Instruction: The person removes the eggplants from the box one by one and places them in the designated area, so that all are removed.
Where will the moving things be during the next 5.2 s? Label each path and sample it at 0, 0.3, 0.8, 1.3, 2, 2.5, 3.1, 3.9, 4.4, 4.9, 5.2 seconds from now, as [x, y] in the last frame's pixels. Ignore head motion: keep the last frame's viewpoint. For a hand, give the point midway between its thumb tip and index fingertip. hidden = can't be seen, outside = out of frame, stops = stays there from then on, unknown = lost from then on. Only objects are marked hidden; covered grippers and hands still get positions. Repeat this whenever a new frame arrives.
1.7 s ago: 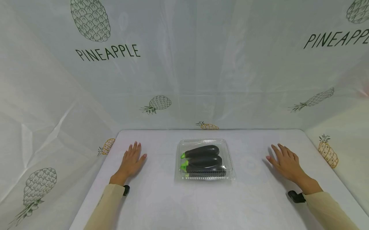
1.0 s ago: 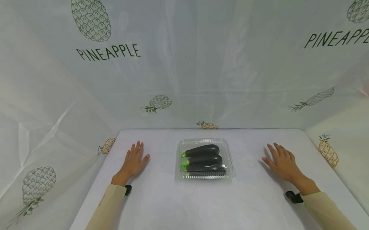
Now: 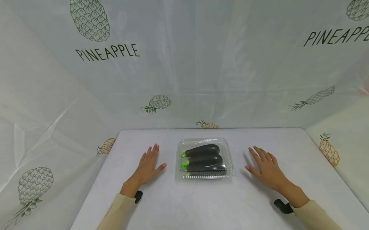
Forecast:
left hand: [161, 157] [166, 161] [176, 166] [180, 169] stops
right hand: [250, 160] [246, 162] [238, 167] [231, 170] [228, 169] [227, 169] [226, 170] [226, 172] stops

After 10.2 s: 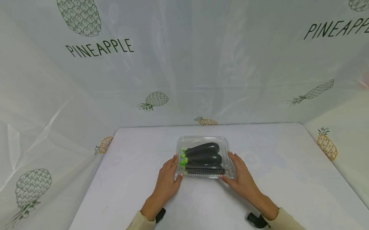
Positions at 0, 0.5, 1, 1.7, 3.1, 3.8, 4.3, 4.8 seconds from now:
left hand: [180, 167] [180, 167] [178, 167] [176, 164] [176, 168] [176, 174] [176, 178] [177, 178]
right hand: [226, 167] [226, 167] [226, 167] [229, 160] [235, 143] [236, 134] [235, 133] [233, 135]

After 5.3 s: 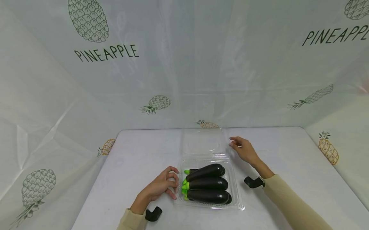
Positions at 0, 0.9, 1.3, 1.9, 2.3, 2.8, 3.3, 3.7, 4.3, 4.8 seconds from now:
dark eggplant with green stem: [206, 196] [206, 196] [206, 196] [206, 196] [206, 196] [209, 187] [209, 188] [211, 183] [236, 158] [250, 144]
right hand: [233, 143] [236, 144] [233, 151] [224, 176] [221, 189] [223, 193] [223, 191] [228, 187] [253, 161] [266, 148]

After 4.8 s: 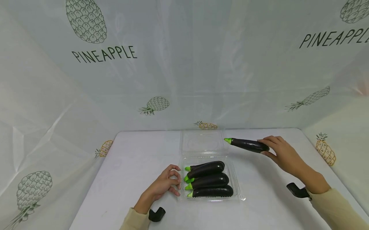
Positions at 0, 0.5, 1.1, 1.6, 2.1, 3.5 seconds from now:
dark eggplant with green stem: [248, 145] [250, 140] [247, 140] stops
right hand: [264, 150] [265, 144] [260, 142] [259, 142] [258, 141] [230, 173]

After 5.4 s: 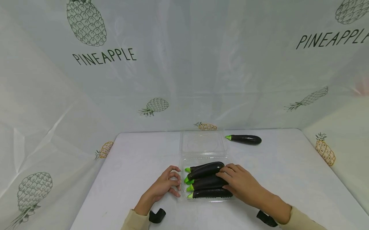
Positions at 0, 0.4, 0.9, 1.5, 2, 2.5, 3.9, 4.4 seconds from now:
dark eggplant with green stem: [209, 182] [212, 177] [227, 161] [246, 150] [251, 148] [251, 145] [246, 147] [245, 147]
right hand: [223, 184] [228, 178] [243, 164] [262, 154] [267, 151] [267, 149] [260, 149] [249, 156]

